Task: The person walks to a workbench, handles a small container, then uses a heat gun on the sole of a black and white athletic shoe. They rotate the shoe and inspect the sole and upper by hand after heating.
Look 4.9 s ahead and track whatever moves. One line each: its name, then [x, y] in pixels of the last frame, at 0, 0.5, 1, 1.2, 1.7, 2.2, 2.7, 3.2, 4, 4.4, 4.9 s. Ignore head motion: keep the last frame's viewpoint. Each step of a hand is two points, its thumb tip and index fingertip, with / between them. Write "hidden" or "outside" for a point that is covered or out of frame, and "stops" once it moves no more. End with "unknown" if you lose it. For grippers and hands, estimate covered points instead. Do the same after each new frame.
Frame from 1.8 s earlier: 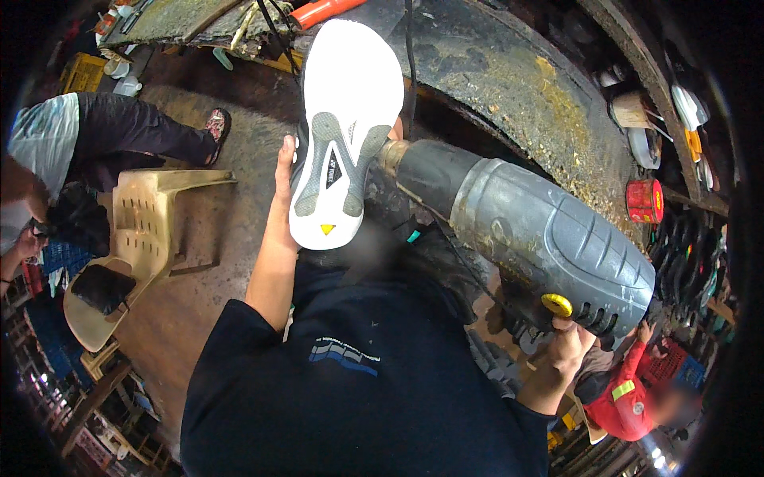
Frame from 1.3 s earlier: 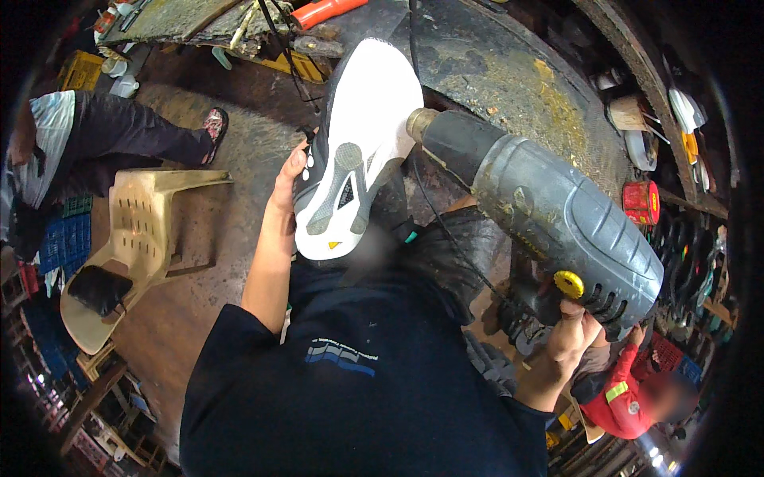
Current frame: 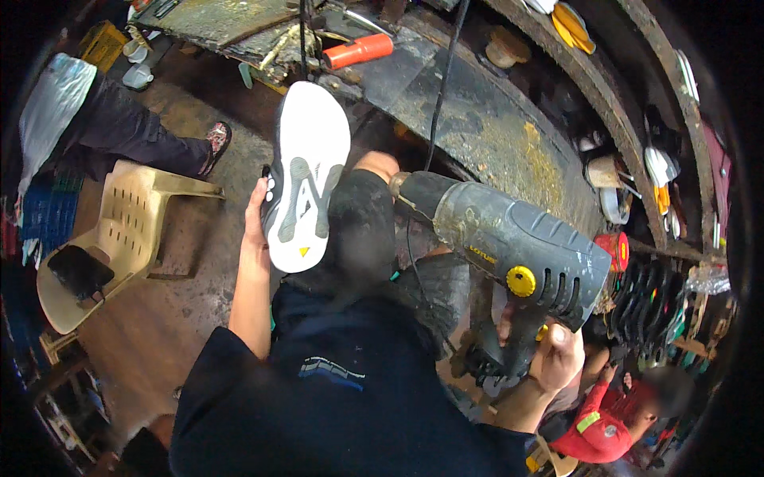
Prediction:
black and white athletic shoe: [306, 176] [252, 174] [305, 177] [302, 165] [500, 145] [525, 139] stops
gray corded heat gun: [513, 244] [431, 60] [474, 127] [560, 221] [634, 297] [618, 300] [589, 267] [542, 230] [346, 4] [332, 13] [353, 43]
orange cylindrical tool: [358, 51] [358, 51] [358, 51] [358, 51] [358, 51] [358, 51] [378, 50] [408, 60] [416, 64] stops
left hand: [257, 177]/[294, 172] [205, 195]/[249, 169] [264, 195]/[278, 174] [270, 186]/[281, 161] [498, 154]/[475, 120] [502, 150]/[491, 140] [385, 65]/[362, 49] [404, 71]/[389, 56] [418, 171]/[404, 164] [370, 134]/[363, 136] [319, 179]/[314, 151]
right hand: [549, 336]/[527, 286] [420, 138]/[440, 97] [475, 217]/[496, 171] [550, 296]/[563, 264] [601, 368]/[615, 334] [591, 373]/[605, 333] [567, 339]/[585, 304] [525, 314]/[545, 277] [333, 31]/[368, 28] [323, 35]/[347, 34] [402, 136]/[410, 126]

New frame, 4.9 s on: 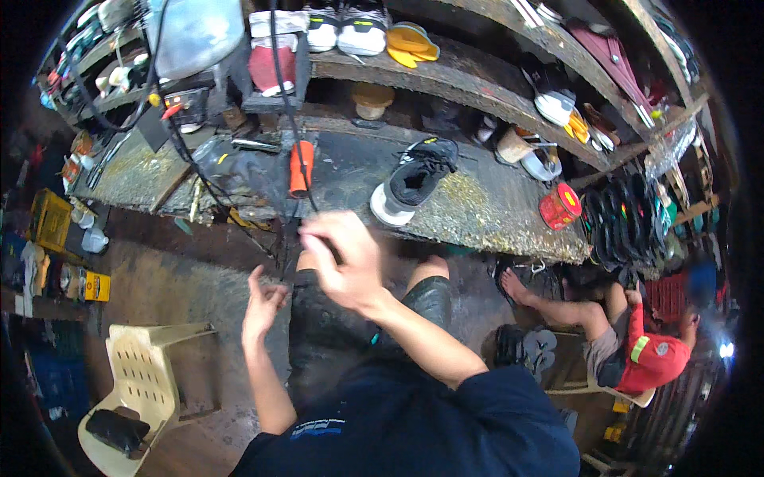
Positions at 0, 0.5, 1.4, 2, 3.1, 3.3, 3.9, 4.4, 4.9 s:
black and white athletic shoe: [412, 181] [412, 181] [360, 213] [364, 213] [360, 232] [356, 234] [362, 238] [360, 234] [348, 235]
left hand: [279, 290]/[265, 268] [425, 213]/[421, 153] [303, 248]/[355, 223] [333, 264]/[363, 230] [309, 262]/[355, 234] [307, 259]/[357, 229] [308, 260]/[371, 232] [298, 263]/[384, 243] [330, 258]/[382, 226]
right hand: [310, 241]/[310, 230] [445, 303]/[439, 304] [355, 359]/[366, 315] [354, 333]/[384, 275] [359, 342]/[419, 260] [364, 348]/[407, 266] [391, 346]/[407, 301] [411, 331]/[415, 324] [414, 323]/[431, 298]

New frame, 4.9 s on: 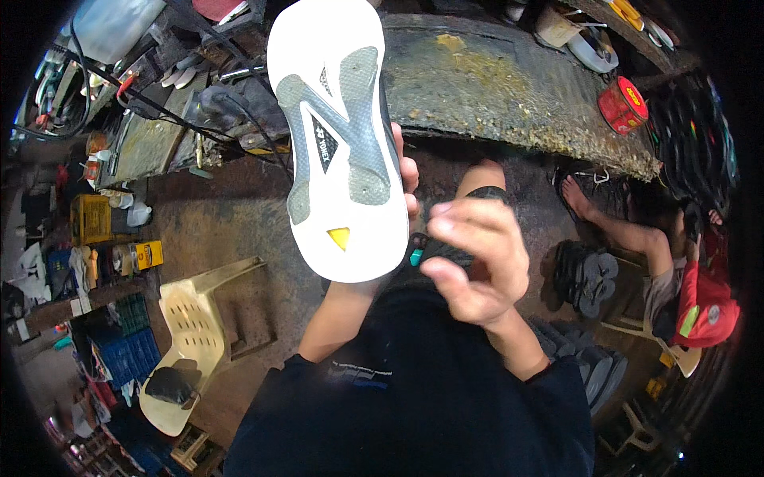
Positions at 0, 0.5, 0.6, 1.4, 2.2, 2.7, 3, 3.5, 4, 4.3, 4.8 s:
black and white athletic shoe: [338, 141] [357, 137] [362, 139] [359, 137] [412, 166] [422, 198] [414, 203] [410, 191] [408, 195] [423, 212] [427, 222]
left hand: [314, 173]/[374, 123] [285, 176]/[390, 131] [285, 181]/[394, 134] [296, 193]/[377, 140] [337, 232]/[406, 185] [352, 253]/[402, 200] [342, 250]/[405, 216] [322, 240]/[411, 215] [330, 252]/[407, 216] [348, 263]/[399, 218] [349, 269]/[400, 236]
right hand: [423, 250]/[438, 217] [429, 250]/[437, 241] [454, 240]/[460, 233] [404, 281]/[425, 230] [444, 216]/[487, 131] [459, 205]/[490, 135] [446, 202]/[473, 130] [432, 224]/[469, 135] [430, 237]/[470, 144] [467, 203]/[495, 152] [474, 201]/[485, 159]

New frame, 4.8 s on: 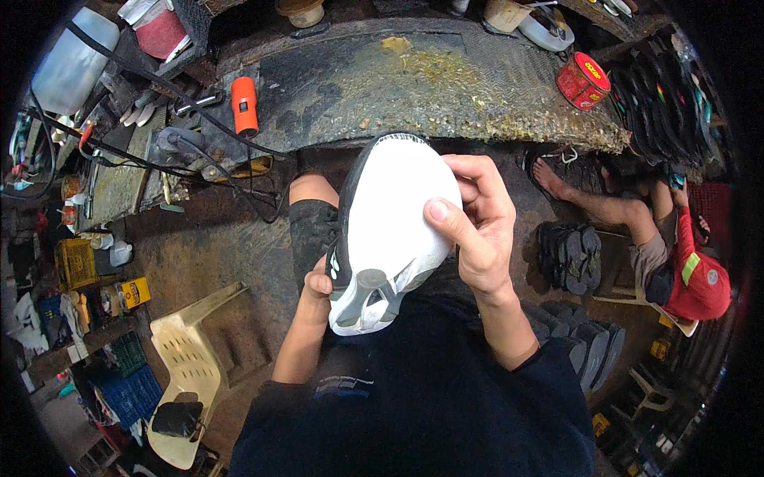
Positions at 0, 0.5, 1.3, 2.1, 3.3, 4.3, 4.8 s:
black and white athletic shoe: [388, 233] [394, 236] [402, 230] [392, 217] [354, 289] [406, 261] [420, 255]
left hand: [321, 287]/[369, 247] [335, 285]/[375, 238] [344, 281]/[377, 238] [365, 289]/[361, 217] [364, 323]/[341, 267] [413, 317]/[398, 268] [427, 303]/[422, 267]
right hand: [426, 209]/[434, 163] [450, 178]/[438, 166] [455, 165]/[430, 153] [401, 235]/[445, 136] [380, 312]/[378, 270] [432, 289]/[431, 253] [435, 290]/[441, 248]

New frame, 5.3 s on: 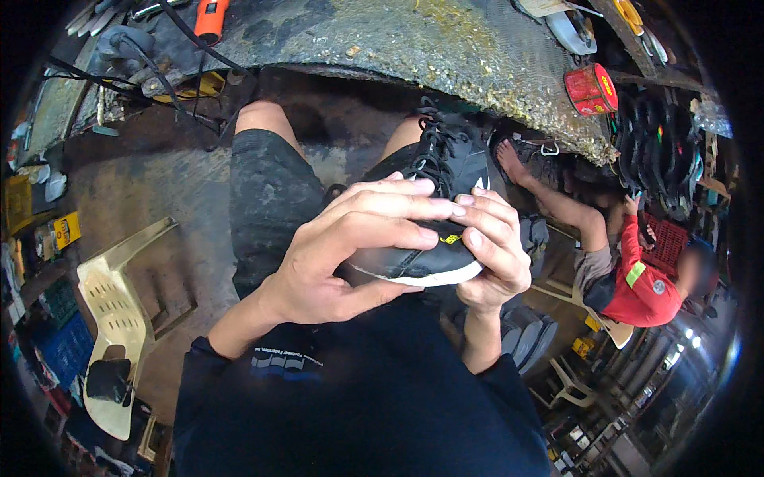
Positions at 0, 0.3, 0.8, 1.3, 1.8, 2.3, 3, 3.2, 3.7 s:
black and white athletic shoe: [430, 215] [444, 193] [434, 200] [433, 193] [397, 206] [358, 212] [325, 191] [326, 198] [339, 198]
left hand: [418, 284]/[432, 234] outside outside outside [286, 255]/[348, 161] [294, 184]/[360, 158] [232, 145]/[312, 114] [229, 148]/[314, 117] [250, 168]/[322, 134]
right hand: [438, 246]/[457, 227] [448, 241]/[500, 204] [437, 254]/[490, 206] [438, 249]/[485, 195] [423, 215]/[440, 166] [397, 192]/[397, 155] [421, 210]/[413, 187] [370, 235]/[392, 168] [391, 206]/[407, 187]

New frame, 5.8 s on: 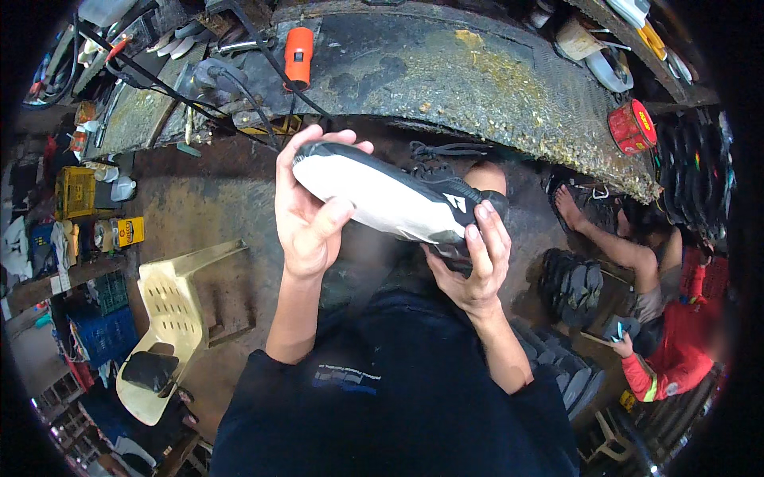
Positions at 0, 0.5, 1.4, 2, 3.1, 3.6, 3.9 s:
black and white athletic shoe: [400, 200] [406, 206] [437, 204] [442, 206] [399, 199] [456, 207] [516, 141]
left hand: [349, 207]/[311, 124] [343, 229]/[315, 131] [403, 260]/[307, 146] [398, 244]/[308, 153] [352, 221]/[415, 194] [416, 254]/[384, 158] [453, 172]/[472, 57]
right hand: [440, 243]/[467, 228] [465, 239]/[471, 244] [467, 254]/[460, 245] [468, 253]/[456, 246] [513, 214]/[517, 207] [485, 267]/[515, 155] [556, 214]/[583, 162]

